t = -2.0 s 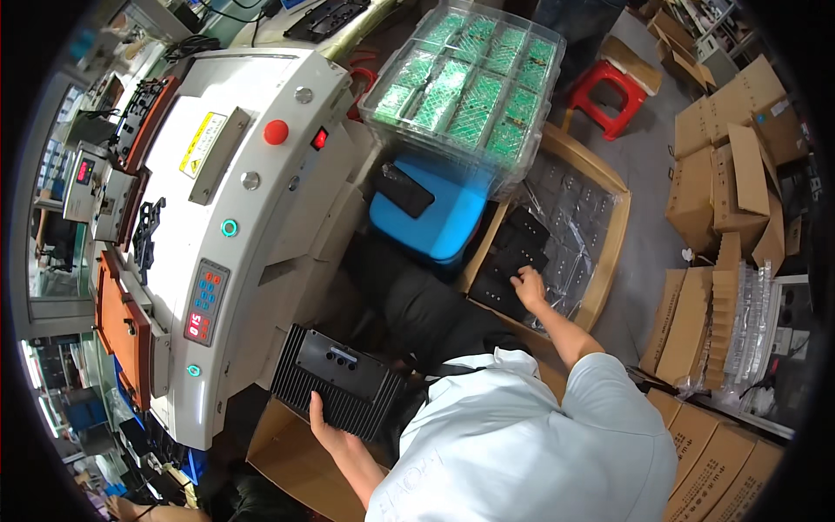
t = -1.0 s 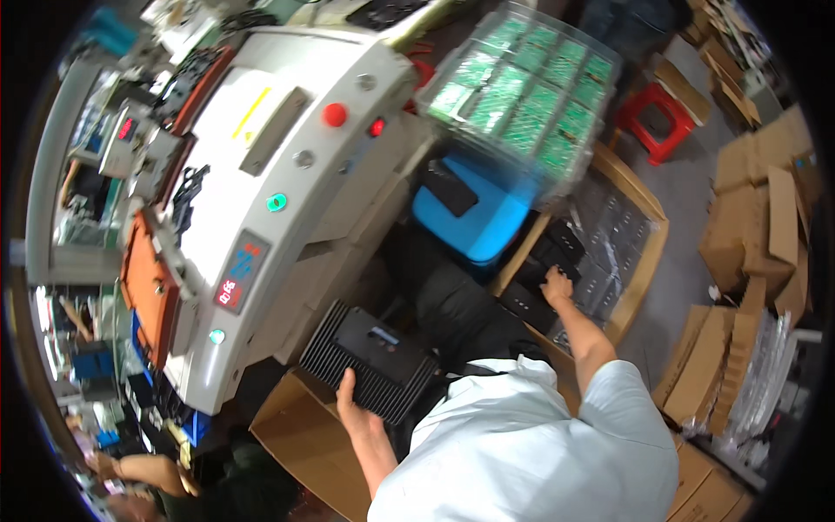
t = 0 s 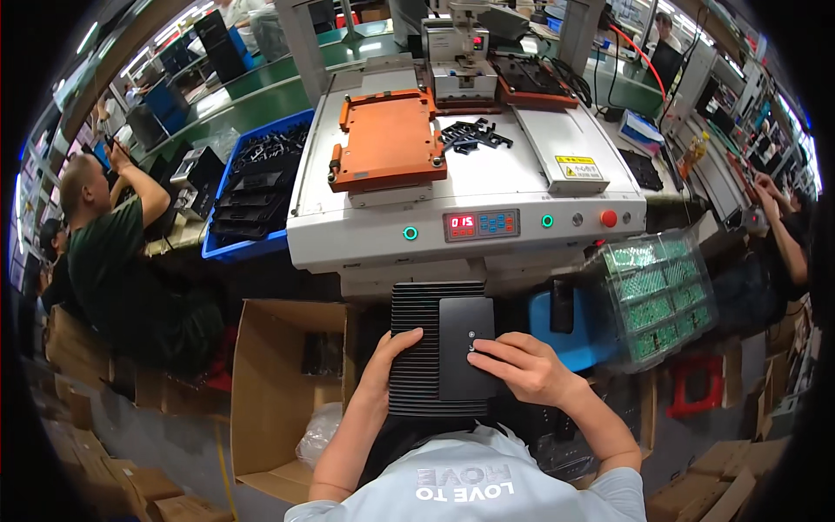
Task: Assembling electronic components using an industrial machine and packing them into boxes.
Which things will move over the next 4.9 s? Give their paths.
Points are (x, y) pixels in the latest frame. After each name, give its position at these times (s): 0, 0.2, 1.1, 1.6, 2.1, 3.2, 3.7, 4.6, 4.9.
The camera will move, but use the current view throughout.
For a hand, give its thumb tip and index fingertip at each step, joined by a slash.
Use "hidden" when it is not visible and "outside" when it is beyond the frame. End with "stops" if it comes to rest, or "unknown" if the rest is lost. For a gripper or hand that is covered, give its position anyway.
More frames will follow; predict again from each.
black ribbed plastic housing: (438, 348) (431, 363) (398, 128) (394, 140) (401, 138) (387, 104) stops
black cover plate: (466, 347) (464, 370) hidden hidden hidden hidden hidden hidden hidden
black ribbed plastic housing: (531, 76) (531, 76) (531, 76) (531, 76) (531, 76) (531, 76) (531, 76) (531, 76) (552, 134)
left hand: (418, 333)/(424, 327) (390, 316)/(424, 321) (422, 149)/(401, 140) (415, 127)/(403, 129) (414, 136)/(414, 126) (416, 173)/(408, 149) (411, 259)/(405, 237) (405, 268)/(389, 249) (404, 267)/(383, 249)
right hand: (504, 365)/(477, 357) (499, 363)/(471, 363) (430, 111)/(443, 118) (427, 118)/(438, 120) (441, 98)/(426, 94) (442, 205)/(443, 177) (555, 250)/(558, 233) (567, 100)/(574, 106) (569, 117)/(587, 130)

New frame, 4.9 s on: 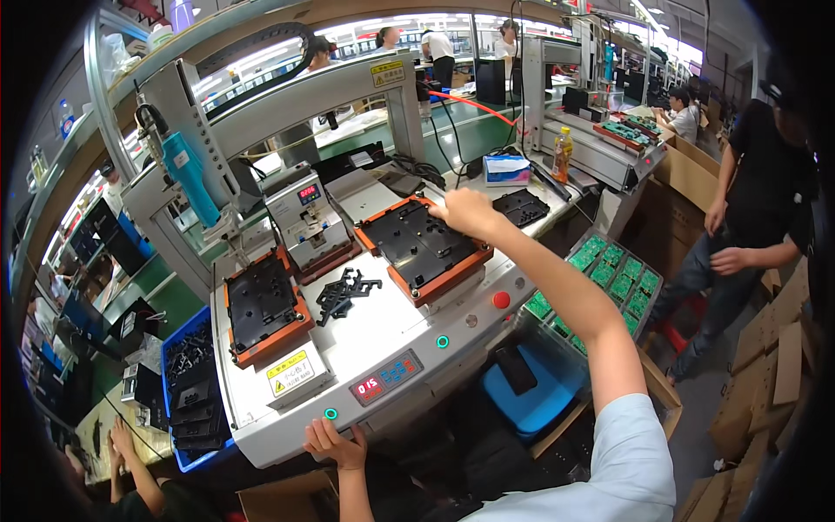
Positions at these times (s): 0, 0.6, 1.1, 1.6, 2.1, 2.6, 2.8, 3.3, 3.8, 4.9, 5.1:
black ribbed plastic housing: (417, 241) (503, 168) (515, 204) stops
black ribbed plastic housing: hidden hidden hidden (187, 406) (196, 391) (242, 499) (326, 503) (325, 519) (357, 514) (397, 485) (403, 484)
small black button strip: hidden hidden hidden hidden hidden hidden (347, 285) (379, 456) (372, 484) (416, 461) (418, 459)
left hand: (350, 423)/(322, 420) (348, 423)/(321, 421) (375, 417)/(347, 413) (216, 421)/(204, 410) (179, 390)/(176, 374) (241, 520)/(236, 502) (310, 518)/(314, 503) (335, 491)/(344, 469) (371, 486)/(369, 457) (383, 499)/(376, 481) (397, 496)/(386, 479)
right hand: (427, 213)/(450, 214) (506, 165)/(504, 176) (536, 204)/(534, 205) (592, 270)/(591, 263) (552, 342)/(546, 343) (354, 302)/(343, 294) (360, 291)/(347, 288) (384, 456)/(377, 443) (388, 490)/(385, 481) (417, 469)/(412, 455) (425, 466)/(421, 451)

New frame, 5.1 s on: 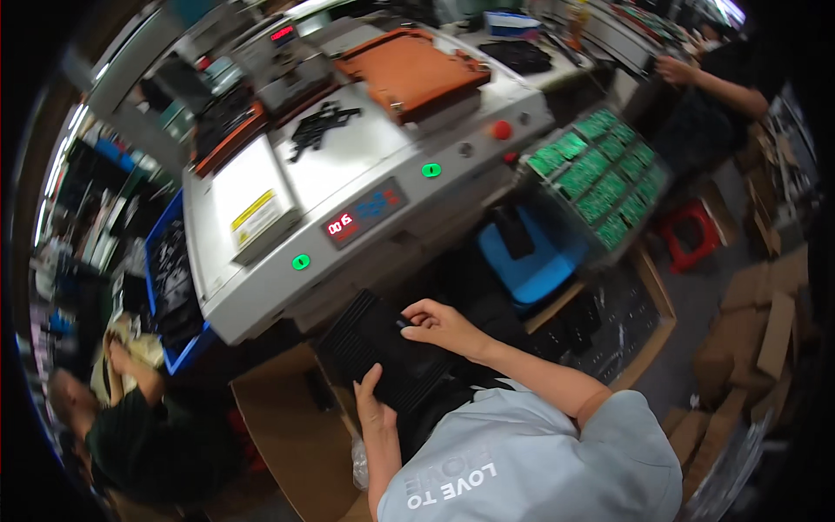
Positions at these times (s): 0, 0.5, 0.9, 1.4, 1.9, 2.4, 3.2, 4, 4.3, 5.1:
black ribbed plastic housing: (386, 352) (396, 357) (405, 350) (408, 353) (421, 338) (408, 360) (408, 49) (417, 61) (407, 67) (401, 58)
small black button strip: (403, 322) (407, 338) (418, 330) (425, 334) (453, 330) hidden hidden hidden hidden hidden
black cover plate: hidden hidden hidden (538, 343) (500, 305) (433, 366) hidden hidden hidden hidden
left hand: (381, 368)/(370, 348) (377, 360)/(387, 351) (387, 352)/(394, 343) (394, 357)/(392, 346) (401, 334)/(403, 324) (390, 344)/(395, 328) (450, 151)/(403, 95) (473, 88)/(434, 70) (461, 90)/(426, 69) (455, 78)/(423, 56)
right hand: (410, 330)/(406, 313) (552, 344)/(562, 332) (524, 361)/(541, 336) (532, 365)/(547, 335) (525, 323)/(513, 283) (464, 351)/(414, 374) (464, 24)/(454, 17) (426, 21)/(420, 19) (411, 29)/(403, 30) (480, 61)/(474, 60)

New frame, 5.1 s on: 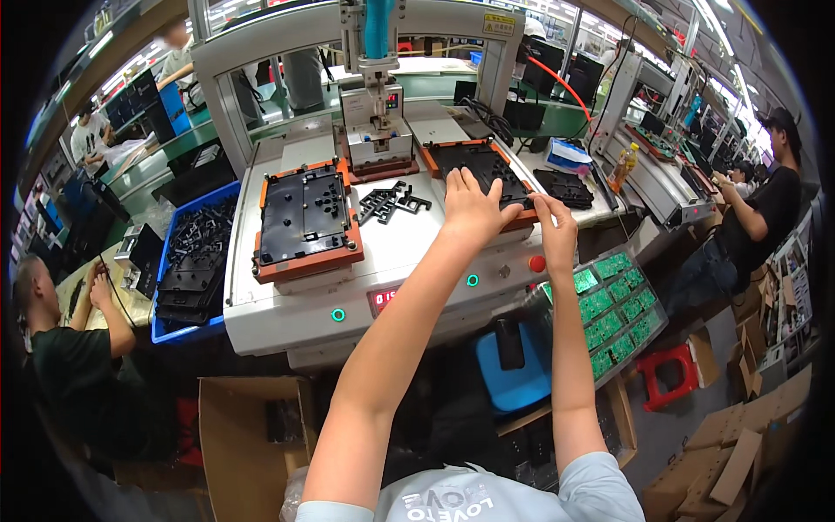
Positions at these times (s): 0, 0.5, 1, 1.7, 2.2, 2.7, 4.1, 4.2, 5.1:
black ribbed plastic housing: (304, 211) (304, 211) (304, 211) (304, 211) (305, 200) (584, 179) (562, 188) stops
black ribbed plastic housing: (480, 176) (466, 153) stops
black ribbed plastic housing: hidden (193, 278) (193, 278) (193, 278) (193, 278) hidden hidden hidden (160, 247)
left hand: (515, 209)/(495, 178) (363, 340)/(359, 320) (331, 343)/(331, 328) (341, 344)/(346, 327) (329, 347)/(334, 329) (194, 308)/(177, 292) (156, 260)/(150, 264) (159, 248)/(155, 253) (108, 269)/(123, 260)
right hand: (540, 201)/(534, 197) (472, 301)/(477, 282) (370, 243)/(375, 226) (349, 151)/(360, 153) (323, 186)/(337, 196) (589, 203)/(591, 205) (536, 436)/(532, 435) (515, 466)/(514, 465) (487, 460)/(501, 450)

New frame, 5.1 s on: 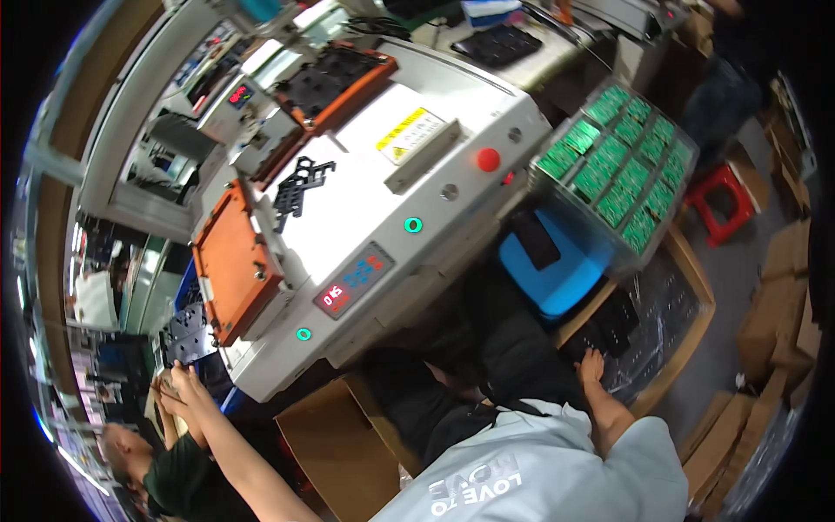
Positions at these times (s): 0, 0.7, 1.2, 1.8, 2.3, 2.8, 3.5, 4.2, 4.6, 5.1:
black ribbed plastic housing: (190, 335) (330, 454) (358, 426) (411, 409) (421, 428) (409, 374) (441, 390) (467, 380) (452, 388) (476, 402)
small black button strip: hidden hidden (320, 178) (385, 385) (414, 397) (436, 359) (452, 382) (497, 378) (477, 385) hidden
black cover plate: hidden hidden hidden hidden hidden hidden (613, 327) (615, 327) (588, 328) (490, 412)
left hand: (164, 382)/(170, 367) (338, 416)/(358, 408) (388, 387)/(421, 398) (456, 374)/(488, 394) (448, 391)/(483, 403) (398, 407)/(400, 392) (422, 416)/(416, 397) (449, 398)/(443, 377) (432, 404)/(427, 386) (462, 408)/(462, 383)
right hand: (574, 365)/(586, 350) (339, 183)/(328, 167) (341, 178)/(313, 168) (415, 378)/(379, 379) (425, 397)/(415, 388) (439, 368)/(439, 355) (609, 360)/(631, 335) (608, 349)/(632, 329) (583, 354)/(598, 334) (531, 398)/(490, 385)

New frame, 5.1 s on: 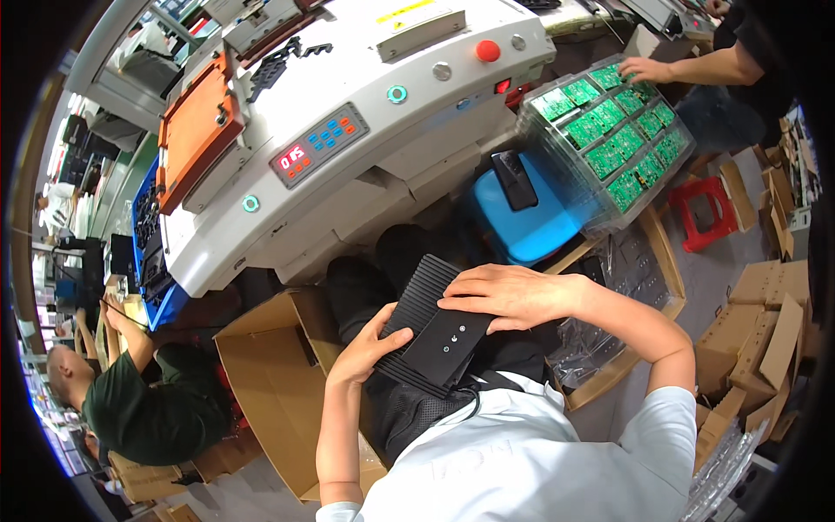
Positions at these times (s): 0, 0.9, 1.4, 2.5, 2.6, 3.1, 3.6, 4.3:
black ribbed plastic housing: (431, 325) (420, 338) (381, 309) (225, 106) (222, 111) (228, 109) (220, 110) (207, 117)
left hand: (413, 332)/(413, 306) (405, 340)/(410, 318) (341, 309)/(395, 310) (223, 100)/(213, 119) (224, 91)/(214, 105) (241, 100)/(229, 109) (239, 95)/(228, 102) (211, 107)/(209, 104)
right hand: (494, 329)/(450, 304) (474, 371)/(430, 339) (437, 325)/(417, 306) (252, 67)/(261, 60) (243, 70)/(254, 66) (243, 42)/(226, 53) (220, 57)/(232, 48) (282, 63)/(275, 41)

